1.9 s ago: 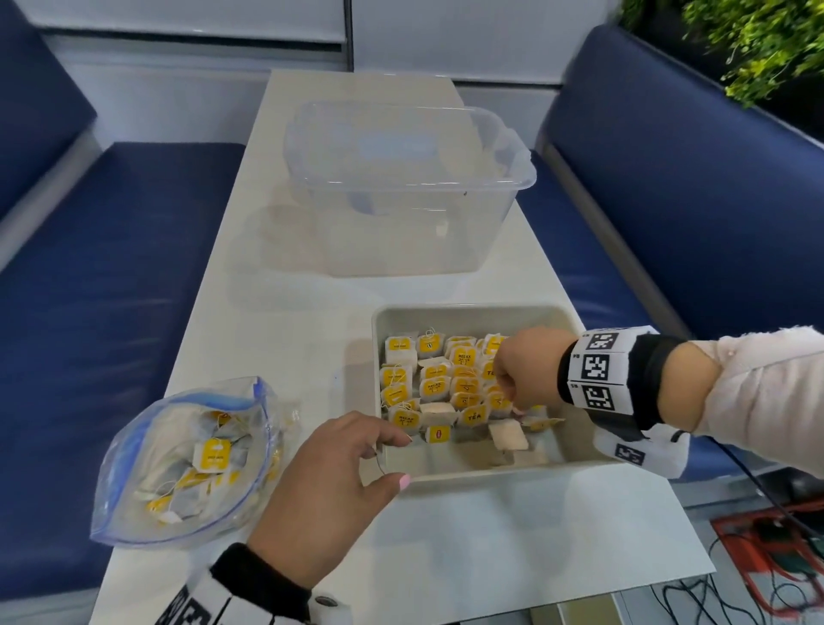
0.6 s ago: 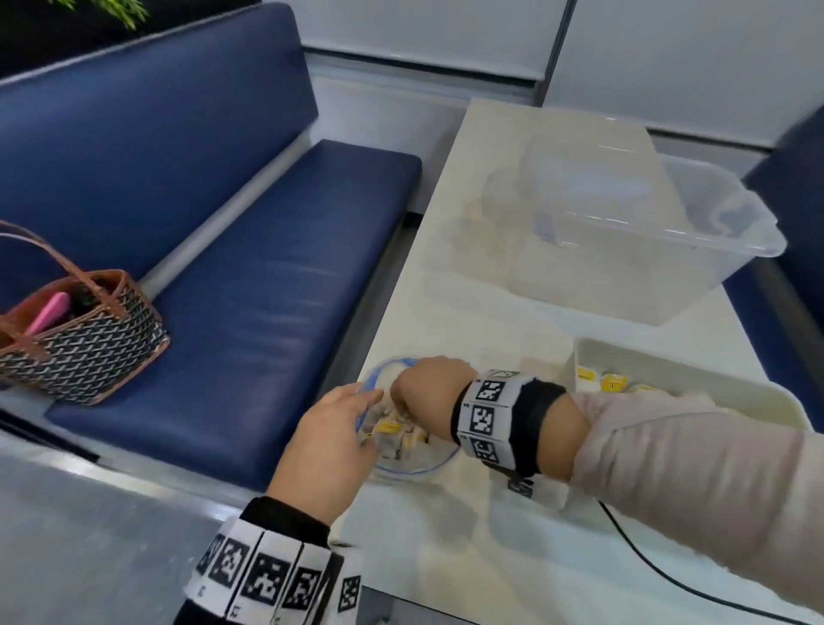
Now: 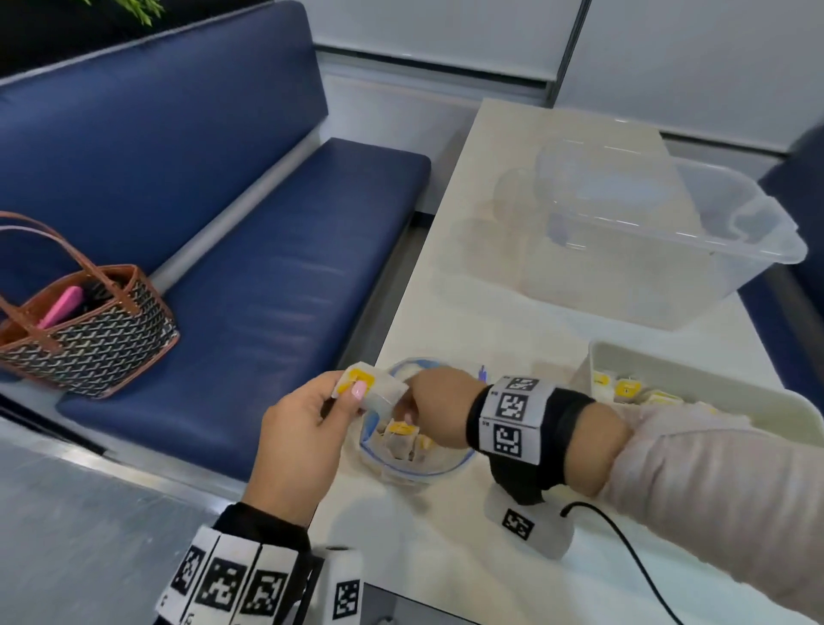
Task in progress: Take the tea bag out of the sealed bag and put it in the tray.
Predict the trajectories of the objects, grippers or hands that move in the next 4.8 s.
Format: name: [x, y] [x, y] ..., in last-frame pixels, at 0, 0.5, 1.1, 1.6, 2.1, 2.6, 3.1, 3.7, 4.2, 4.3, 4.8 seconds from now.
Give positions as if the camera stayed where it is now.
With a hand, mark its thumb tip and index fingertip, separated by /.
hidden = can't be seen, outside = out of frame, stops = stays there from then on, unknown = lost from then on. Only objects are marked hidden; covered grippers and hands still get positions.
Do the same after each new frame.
tea bag with yellow tag: [371, 388] [378, 402] [385, 381] [402, 402] [391, 386] [401, 363] [490, 394] [524, 421] [540, 424] [538, 425] [629, 424]
tea bag with yellow tag: hidden hidden [444, 388] [438, 390] [423, 383] [425, 355] [667, 386] [620, 464] [609, 466] [617, 468] [617, 468]
left hand: [364, 380]/[378, 386] [373, 391]/[386, 401] [362, 370]/[393, 353] [424, 379]/[428, 405] [412, 373]/[421, 384] [438, 352]/[430, 371] [500, 373]/[500, 385] [554, 422]/[550, 430] [578, 432]/[569, 420] [552, 431]/[571, 417] [617, 447]/[608, 340]
right hand: [405, 411]/[395, 408] [395, 435]/[392, 422] [442, 399]/[444, 370] [425, 412]/[415, 377] [421, 377]/[427, 375] [425, 342]/[432, 341] [647, 369]/[655, 366] [622, 443]/[613, 448] [605, 449]/[609, 447] [617, 445]/[619, 444] [607, 402]/[600, 393]

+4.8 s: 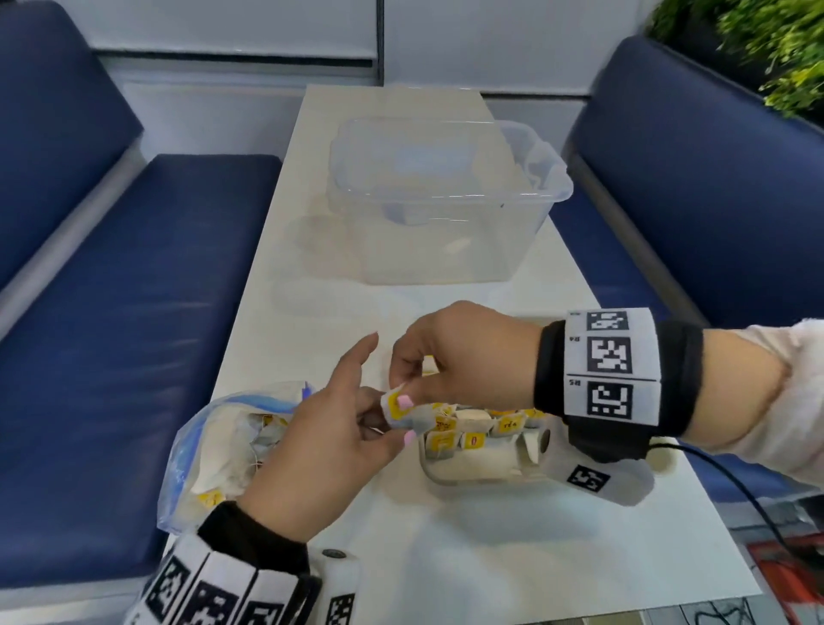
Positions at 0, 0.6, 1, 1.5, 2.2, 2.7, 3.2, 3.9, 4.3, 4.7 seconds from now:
tea bag with yellow tag: [406, 410] [468, 427] [449, 454] [445, 456] [441, 442] [429, 445] hidden hidden hidden hidden
tea bag with yellow and red tag: hidden hidden hidden hidden hidden hidden hidden [233, 433] [208, 391] [200, 434]
tea bag with yellow tag: hidden hidden hidden hidden hidden hidden hidden hidden [234, 393] [241, 363]
left hand: [417, 429]/[387, 326] [436, 462]/[414, 384] [441, 464]/[421, 415] [441, 466]/[424, 428] [388, 461]/[372, 423] [263, 450]/[287, 435] [276, 450]/[297, 444] [218, 413]/[227, 411] [208, 388]/[206, 372] [185, 431]/[213, 381]
right hand: [388, 392]/[386, 383] [467, 410]/[470, 409] [458, 439]/[461, 438] [452, 442]/[457, 440] [458, 454]/[460, 439] [375, 406]/[389, 403] [344, 453]/[354, 451] [275, 412]/[263, 395] [194, 425]/[237, 396] [254, 351]/[237, 352]

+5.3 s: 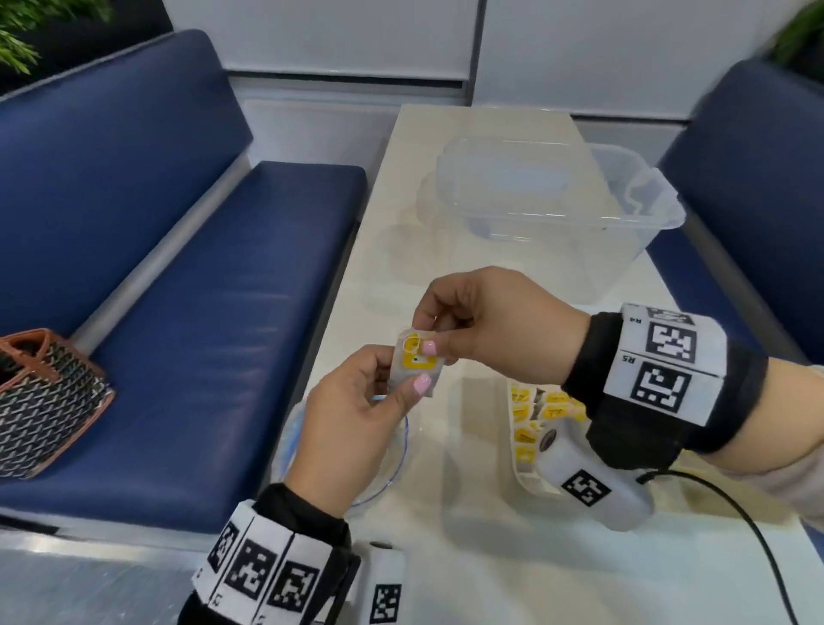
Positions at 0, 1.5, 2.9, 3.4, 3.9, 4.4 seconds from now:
tea bag with yellow tag: [415, 362] [645, 460] [568, 478] [532, 474] [536, 469] [540, 482]
left hand: [433, 373]/[423, 362] [550, 473]/[540, 477] [538, 437]/[532, 437] [537, 430]/[529, 424] [562, 389]/[580, 389] [558, 359]/[561, 349]
right hand: [412, 343]/[412, 338] [644, 440]/[643, 441] [597, 473]/[568, 485] [582, 479]/[565, 477] [581, 469]/[544, 480] [613, 474]/[561, 490]

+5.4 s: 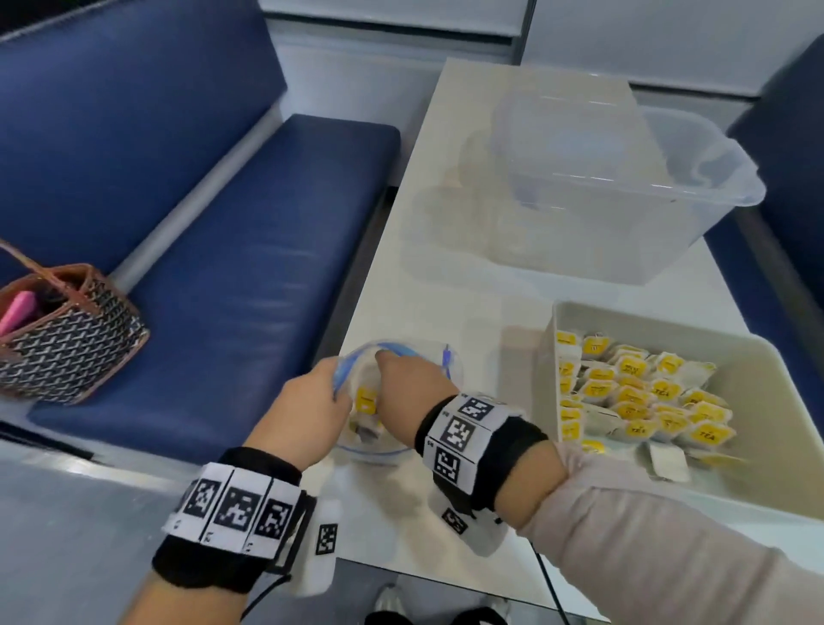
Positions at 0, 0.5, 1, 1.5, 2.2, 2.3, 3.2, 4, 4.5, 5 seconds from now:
tea bag with yellow tag: hidden [377, 389] [382, 332] [400, 313] [493, 305] [538, 304] [681, 282] [761, 344] [759, 352] [715, 421]
left hand: [343, 388]/[349, 361] [342, 398]/[347, 349] [377, 338]/[379, 331] [413, 329]/[411, 316] [465, 278]/[479, 325] [502, 269]/[505, 319] [644, 270]/[620, 300] [692, 348]/[665, 342] [712, 350]/[667, 329] [598, 441]/[578, 447]
right hand: [382, 385]/[379, 370] [382, 363]/[377, 364] [410, 323]/[408, 315] [419, 316]/[422, 332] [485, 370]/[517, 344] [526, 350]/[540, 329] [614, 301]/[641, 301] [694, 323]/[696, 318] [687, 345]/[675, 337] [670, 408]/[689, 404]

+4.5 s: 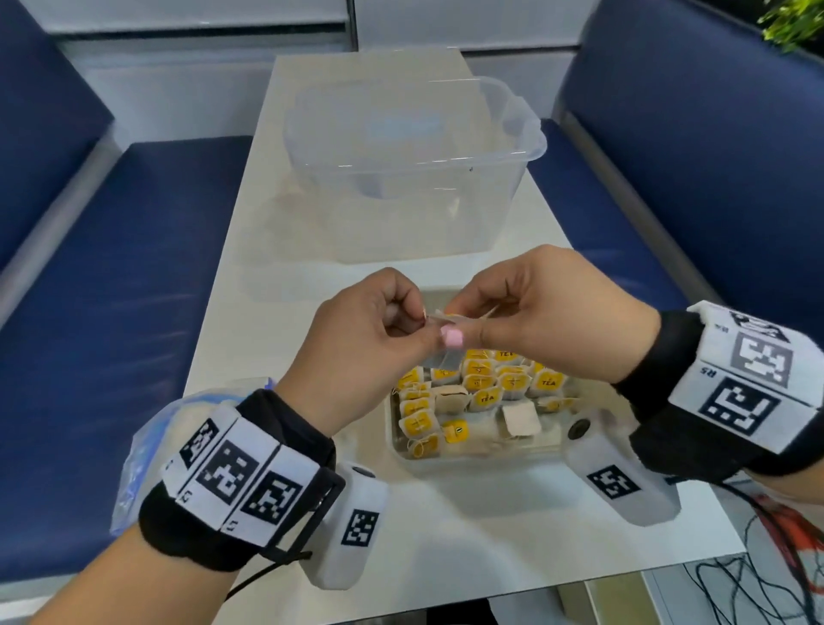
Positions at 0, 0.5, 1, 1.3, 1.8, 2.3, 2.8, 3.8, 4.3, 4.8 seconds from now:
tea bag with yellow tag: [445, 338] [488, 394] [462, 427] [433, 432] [423, 431] [415, 438] [415, 444] [397, 436] hidden hidden
left hand: [467, 326]/[423, 317] [427, 432]/[423, 439] [425, 424]/[390, 433] [420, 422]/[389, 430] [419, 423]/[386, 435] [396, 388]/[419, 387] [412, 452]/[403, 422] [333, 404]/[326, 371] [155, 459]/[119, 443] [164, 467]/[137, 439]
right hand: [430, 333]/[436, 322] [484, 379]/[489, 374] [462, 409]/[459, 408] [436, 422]/[434, 427] [435, 436]/[421, 434] [431, 439]/[429, 451] [434, 438]/[436, 439] [447, 350]/[422, 373] [203, 414]/[177, 422] [233, 442]/[232, 387]

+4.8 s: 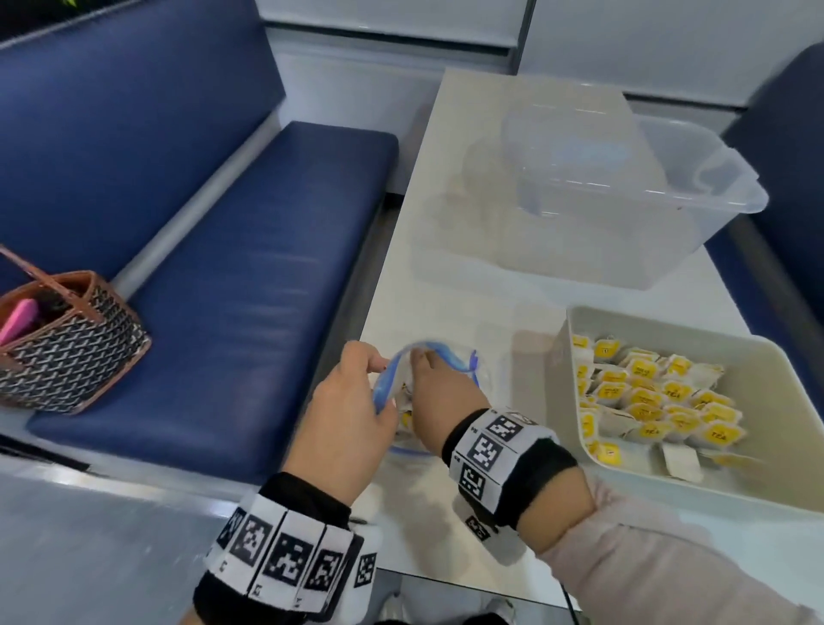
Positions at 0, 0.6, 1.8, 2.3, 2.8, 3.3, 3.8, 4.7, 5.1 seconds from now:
tea bag with yellow tag: hidden hidden [482, 322] [488, 310] [513, 293] [496, 315] [480, 327] [589, 327] [684, 419]
bunch of tea bags: hidden [418, 391] [462, 363] [454, 360] [458, 371] [470, 380] [466, 373] [510, 392] [549, 406]
left hand: [390, 398]/[383, 367] [389, 389]/[393, 365] [442, 313]/[478, 306] [421, 309]/[471, 320] [442, 322]/[466, 320] [479, 322]/[492, 348] [476, 312]/[488, 339] [538, 345]/[543, 349] [565, 367]/[573, 373]
right hand: [419, 397]/[418, 349] [430, 383]/[432, 379] [478, 304]/[483, 343] [512, 292]/[487, 293] [529, 272]/[536, 282] [504, 295]/[528, 289] [483, 323]/[478, 318] [610, 312]/[616, 308] [688, 392]/[689, 397]

